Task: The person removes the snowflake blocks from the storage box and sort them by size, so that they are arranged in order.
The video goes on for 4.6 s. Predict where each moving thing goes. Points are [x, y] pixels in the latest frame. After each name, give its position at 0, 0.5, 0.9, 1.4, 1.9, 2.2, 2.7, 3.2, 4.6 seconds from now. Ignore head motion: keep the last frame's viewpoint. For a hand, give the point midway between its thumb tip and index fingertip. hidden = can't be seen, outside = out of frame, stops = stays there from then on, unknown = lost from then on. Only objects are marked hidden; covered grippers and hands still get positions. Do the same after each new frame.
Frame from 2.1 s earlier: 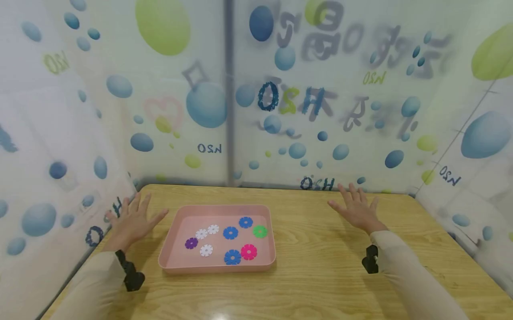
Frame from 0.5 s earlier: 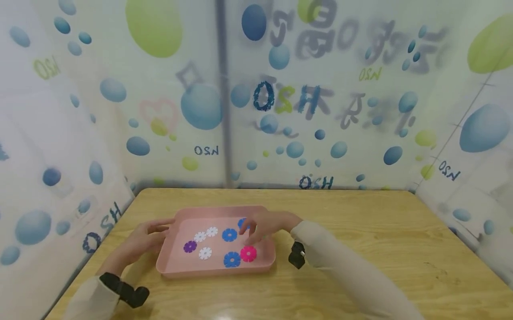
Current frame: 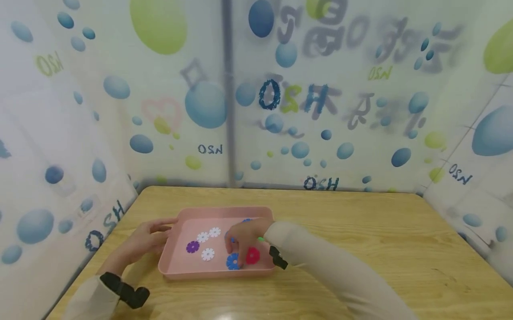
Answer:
blue snowflake block: [233, 261] [234, 260] [235, 262] [250, 242] [281, 231] [289, 234] [289, 239] stops
right hand: [231, 260] [230, 260] [230, 258] [246, 239] [277, 229] [286, 232] [286, 236] [284, 238] [247, 245]

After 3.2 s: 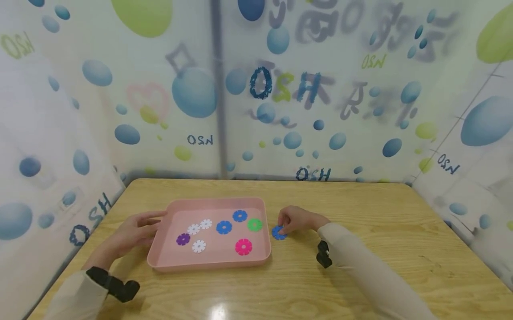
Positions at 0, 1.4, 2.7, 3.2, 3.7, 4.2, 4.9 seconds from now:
magenta snowflake block: [244, 247] [244, 247] [243, 246] [244, 243] [258, 223] [290, 218] [297, 230]
right hand: [276, 230] [238, 238] [236, 247] [236, 240] [252, 220] [285, 216] [291, 228]

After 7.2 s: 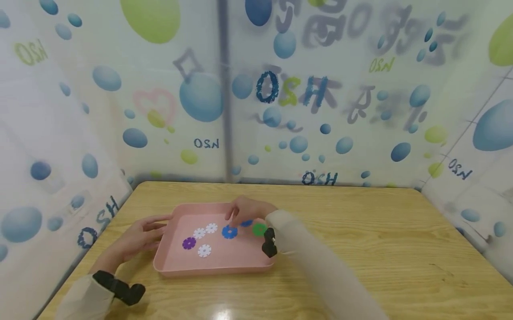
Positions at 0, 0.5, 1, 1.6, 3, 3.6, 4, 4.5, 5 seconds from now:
blue snowflake block: [229, 232] [229, 232] [228, 233] [230, 232] [286, 219] [322, 230] [321, 236] stops
right hand: [224, 224] [223, 230] [224, 232] [224, 229] [282, 216] [318, 227] [316, 233] stops

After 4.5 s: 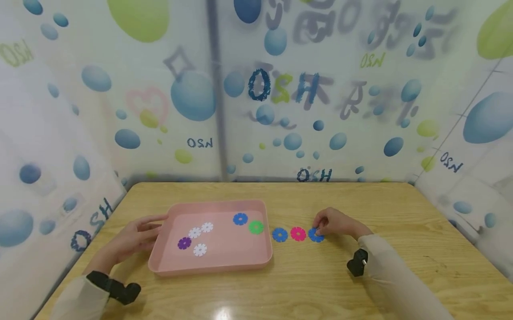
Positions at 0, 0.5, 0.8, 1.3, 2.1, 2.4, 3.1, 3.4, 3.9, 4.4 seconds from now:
green snowflake block: [256, 228] [256, 228] [256, 228] [256, 228] [256, 228] [254, 228] [253, 229] [254, 231] [255, 227] [282, 221]
right hand: [311, 231] [310, 228] [301, 220] [261, 218] [244, 230] [245, 231] [244, 233] [244, 230] [245, 226] [273, 220]

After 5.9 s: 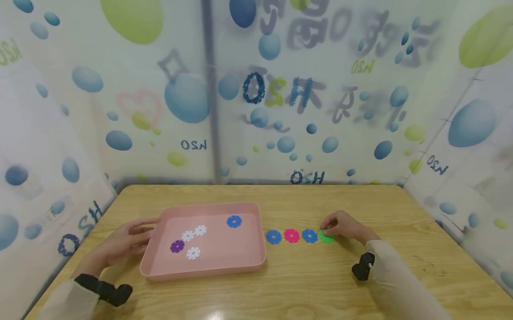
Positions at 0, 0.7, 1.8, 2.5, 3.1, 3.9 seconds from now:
right hand: [317, 232] [318, 222] [240, 216] [226, 216] [219, 220] [225, 225]

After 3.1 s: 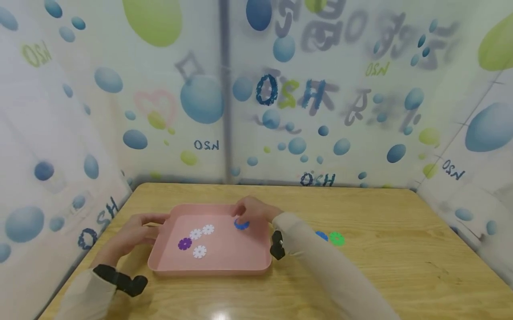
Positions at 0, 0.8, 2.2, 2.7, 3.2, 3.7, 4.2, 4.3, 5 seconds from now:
blue snowflake block: [241, 223] [240, 224] [244, 228] [245, 231] [256, 224] [276, 219] [311, 221] [317, 221] [357, 239]
right hand: [230, 219] [236, 224] [240, 227] [241, 226] [251, 220] [272, 215] [308, 217] [314, 218] [353, 235]

